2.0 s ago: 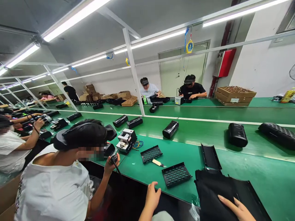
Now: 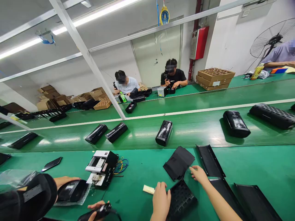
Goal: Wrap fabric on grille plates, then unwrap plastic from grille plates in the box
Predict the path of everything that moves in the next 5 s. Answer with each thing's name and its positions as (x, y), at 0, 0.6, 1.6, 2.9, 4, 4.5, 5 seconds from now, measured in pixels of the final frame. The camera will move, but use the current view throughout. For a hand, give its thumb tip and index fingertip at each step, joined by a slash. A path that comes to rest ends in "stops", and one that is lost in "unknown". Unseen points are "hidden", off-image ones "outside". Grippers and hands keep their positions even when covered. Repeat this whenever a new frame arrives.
black fabric sheet: hidden (181, 159) (180, 159) (200, 218) (164, 197) (176, 200) outside
left hand: (168, 192)/(168, 190) (178, 173)/(179, 169) (188, 175)/(185, 162) (179, 212)/(173, 191) (155, 182)/(156, 178) (168, 181)/(170, 178) (175, 199)/(182, 194)
right hand: (190, 168)/(190, 169) (190, 160)/(196, 163) (187, 161)/(186, 162) (228, 204)/(224, 203) (216, 192)/(212, 182) (232, 215)/outside (224, 216)/(206, 215)

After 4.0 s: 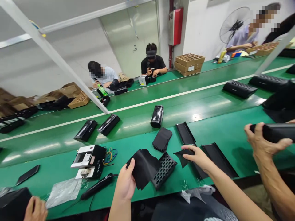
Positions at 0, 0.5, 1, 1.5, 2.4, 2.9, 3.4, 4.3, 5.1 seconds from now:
black fabric sheet: (145, 168) (154, 168) (165, 186) (171, 212) (138, 157) (137, 154) (140, 151) (136, 150) (136, 150)
black fabric sheet: hidden hidden hidden hidden hidden hidden hidden (167, 132) (157, 153)
left hand: (136, 158)/(137, 156) (145, 153)/(147, 152) (146, 162)/(154, 159) (134, 177)/(147, 166) (140, 152)/(140, 151) (135, 149)/(136, 148) (125, 161)/(119, 158) (150, 152)/(147, 146) (139, 152)/(142, 147)
right hand: (185, 154)/(183, 148) (194, 165)/(195, 174) (182, 163)/(172, 168) (197, 177)/(186, 171) (163, 153)/(159, 145) (149, 155)/(149, 152) (165, 141)/(164, 139) (170, 132)/(170, 131) (180, 142)/(172, 138)

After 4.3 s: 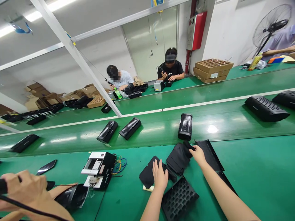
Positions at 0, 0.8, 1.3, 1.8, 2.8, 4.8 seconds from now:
black fabric sheet: (187, 149) (200, 212) outside (157, 173) (151, 174) hidden
black fabric sheet: hidden hidden hidden hidden (178, 149) (154, 177)
left hand: (165, 171)/(161, 161) (168, 197)/(169, 183) outside/(168, 213) (151, 175)/(148, 172) (167, 169)/(162, 163) (165, 174)/(159, 166)
right hand: (190, 149)/(189, 148) (231, 191)/(212, 177) outside/(239, 204) (187, 159)/(188, 153) (181, 146)/(181, 145) (187, 155)/(191, 152)

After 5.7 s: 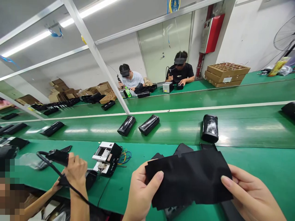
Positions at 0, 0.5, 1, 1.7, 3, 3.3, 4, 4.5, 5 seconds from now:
black fabric sheet: (189, 179) (159, 165) (158, 164) hidden hidden hidden hidden hidden hidden
black fabric sheet: hidden hidden hidden (185, 187) (158, 169) (158, 166) (158, 166) (158, 166) hidden
black fabric sheet: hidden hidden hidden hidden hidden (188, 158) (187, 195) hidden (160, 170)
left hand: (163, 172)/(162, 164) (152, 171)/(148, 163) (160, 167)/(156, 162) (166, 172)/(170, 166) (150, 174)/(146, 165) (156, 172)/(154, 165) (167, 173)/(171, 168) (157, 195)/(164, 183) (153, 170)/(151, 168)
right hand: (220, 178)/(208, 161) (184, 156)/(193, 154) unknown

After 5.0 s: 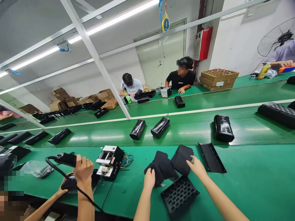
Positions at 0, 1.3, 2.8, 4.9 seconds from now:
black fabric sheet: hidden (184, 163) (196, 201) (159, 167)
left hand: (155, 170)/(153, 168) (175, 161)/(177, 160) (155, 194)/(164, 173) (173, 158)/(175, 157)
right hand: (185, 160)/(188, 157) (191, 174)/(187, 168) (226, 184)/(220, 190) (177, 172)/(176, 164)

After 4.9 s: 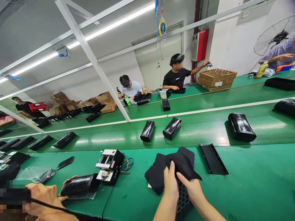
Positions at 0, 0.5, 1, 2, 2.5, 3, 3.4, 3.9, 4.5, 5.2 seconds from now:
black fabric sheet: (182, 166) (183, 180) (195, 195) (193, 200) (202, 218) (202, 219) (200, 218) (198, 213) (177, 192) (177, 178)
left hand: (173, 161)/(175, 160) (166, 174)/(168, 167) (160, 192)/(164, 175) (150, 190)/(157, 172) unknown
right hand: (178, 175)/(177, 167) (207, 163)/(193, 167) (220, 176)/(204, 172) (222, 182)/(206, 179) (247, 195)/(228, 193) (246, 196)/(226, 185) (237, 193)/(218, 195) (233, 188)/(218, 187) (191, 194)/(188, 178) (191, 169)/(190, 173)

